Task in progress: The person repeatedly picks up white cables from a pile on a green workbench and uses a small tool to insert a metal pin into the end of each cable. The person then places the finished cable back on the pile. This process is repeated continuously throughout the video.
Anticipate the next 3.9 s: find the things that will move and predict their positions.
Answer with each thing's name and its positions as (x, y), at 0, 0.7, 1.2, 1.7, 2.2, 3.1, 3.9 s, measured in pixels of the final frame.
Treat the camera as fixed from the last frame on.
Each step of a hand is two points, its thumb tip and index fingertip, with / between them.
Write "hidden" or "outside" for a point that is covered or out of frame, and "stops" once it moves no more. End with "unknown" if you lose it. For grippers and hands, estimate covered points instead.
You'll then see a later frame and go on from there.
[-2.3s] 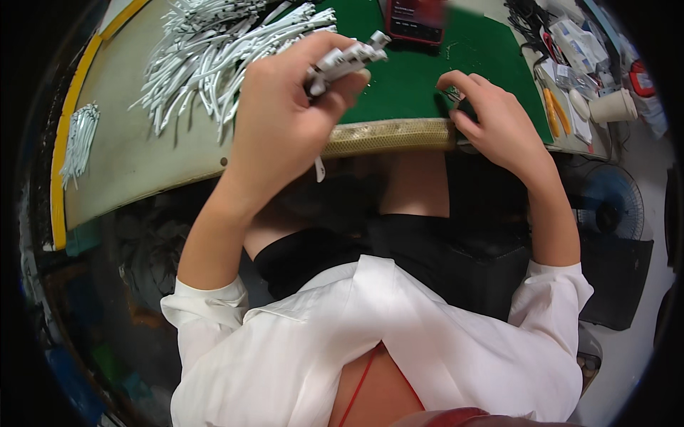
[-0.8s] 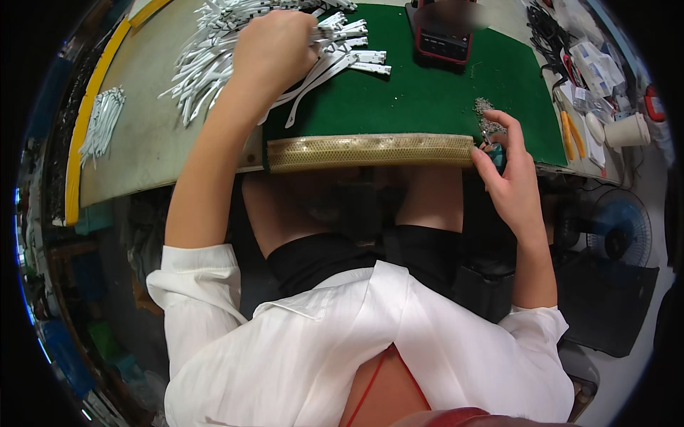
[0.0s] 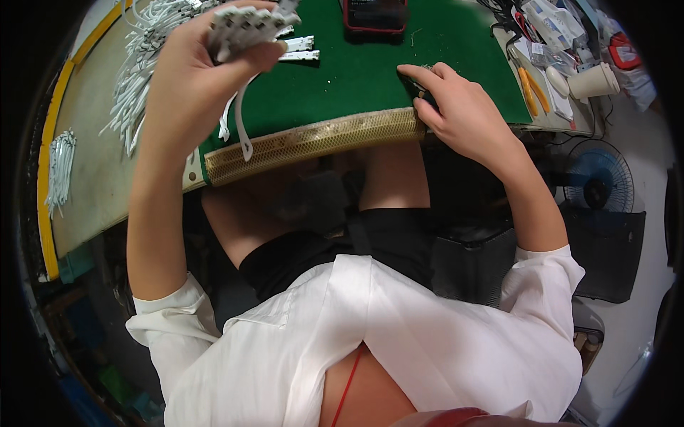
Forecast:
bunch of white plastic strips: (248, 28) (278, 72) (268, 72) (265, 76) (268, 80) (316, 131) (274, 9)
small teal electric screwdriver: (426, 98) (442, 112) (436, 107) (431, 106) (424, 99) (376, 143) (424, 131)
left hand: (272, 52)/(272, 15) (300, 95)/(303, 59) (294, 91)/(295, 48) (291, 92)/(293, 52) (293, 92)/(288, 62) (298, 119)/(310, 84) (258, 25)/(249, 13)
right hand: (425, 101)/(414, 76) (439, 116)/(433, 96) (433, 112)/(425, 92) (428, 112)/(420, 92) (425, 108)/(413, 87) (362, 109)/(351, 91) (404, 136)/(409, 87)

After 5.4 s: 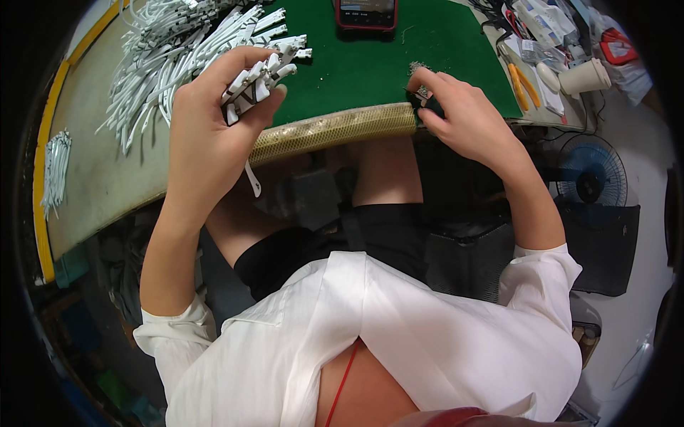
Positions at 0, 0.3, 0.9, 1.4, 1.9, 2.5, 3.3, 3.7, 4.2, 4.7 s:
bunch of white plastic strips: (254, 85) (258, 81) (300, 119) (304, 136) (212, 63) (199, 59) (225, 18) (241, 42) (243, 51) (277, 83)
small teal electric screwdriver: (431, 102) (426, 98) (384, 132) (376, 147) (375, 68) (457, 23) (439, 97) (435, 97) (430, 94) (425, 92)
left hand: (276, 94)/(274, 65) (283, 92)/(274, 73) (291, 117)/(306, 69) (298, 123)/(307, 79) (219, 81)/(216, 42) (207, 64)/(190, 56) (237, 32)/(223, 25) (266, 57)/(266, 33) (271, 65)/(261, 44) (292, 95)/(287, 68)
right hand: (427, 106)/(419, 88) (426, 105)/(416, 85) (366, 128)/(337, 78) (356, 116)/(333, 93) (369, 72)/(352, 27) (432, 21)/outside (434, 102)/(425, 82) (433, 103)/(422, 82) (428, 101)/(417, 82) (422, 99)/(405, 74)

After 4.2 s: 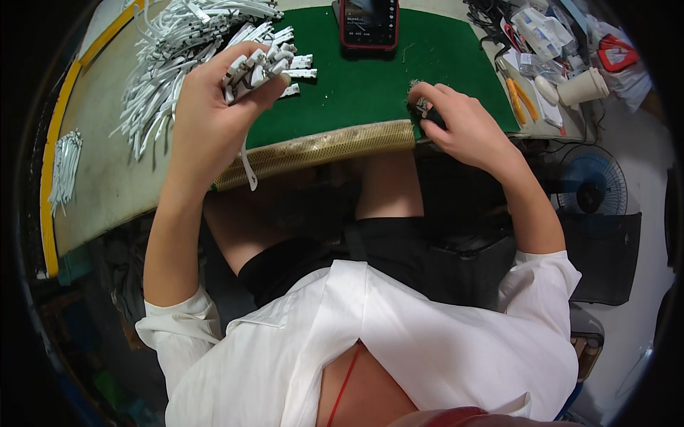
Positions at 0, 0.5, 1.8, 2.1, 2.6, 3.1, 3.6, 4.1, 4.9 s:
bunch of white plastic strips: (256, 70) (287, 103) (258, 64) (273, 74) (203, 23) (260, 58) (267, 68) (263, 68) (313, 137)
small teal electric screwdriver: (430, 113) (424, 111) (383, 145) (445, 125) (437, 119) (437, 119) (434, 113) (428, 107) (389, 139)
left hand: (282, 85)/(274, 65) (301, 113)/(297, 89) (245, 87)/(250, 66) (248, 82)/(249, 70) (233, 29)/(228, 6) (278, 69)/(279, 42) (294, 76)/(290, 43) (285, 80)/(284, 50) (320, 126)/(323, 82)
right hand: (428, 119)/(417, 101) (422, 118)/(406, 94) (365, 151)/(373, 94) (425, 124)/(433, 88) (433, 124)/(428, 104) (433, 122)/(430, 104) (432, 116)/(428, 97) (425, 111)/(420, 92) (373, 134)/(340, 92)

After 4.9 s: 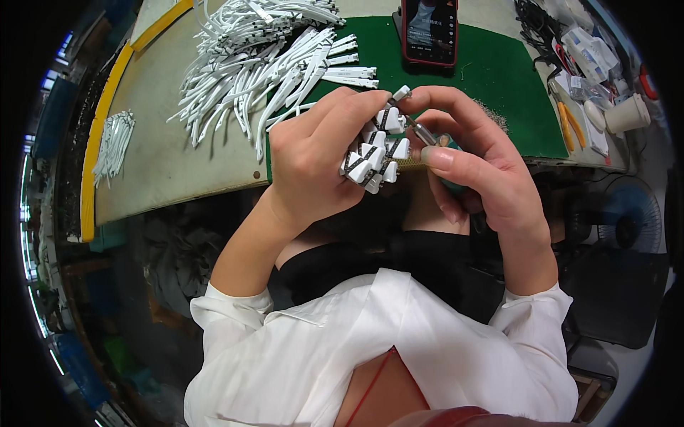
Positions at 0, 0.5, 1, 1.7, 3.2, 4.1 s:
bunch of white plastic strips: (376, 147) (371, 145) (320, 76) (247, 16) (365, 136) (323, 81)
small teal electric screwdriver: (449, 158) (416, 148) (478, 153) (488, 138) (443, 160) (455, 157)
left hand: (383, 137)/(389, 95) (360, 141)/(373, 103) (301, 83)/(298, 72) (279, 20)/(273, 21) (379, 129)/(378, 102) (303, 93)/(304, 79)
right hand: (435, 152)/(404, 106) (396, 150)/(411, 104) (458, 152)/(469, 108) (485, 144)/(480, 123) (428, 155)/(399, 110) (429, 159)/(444, 110)

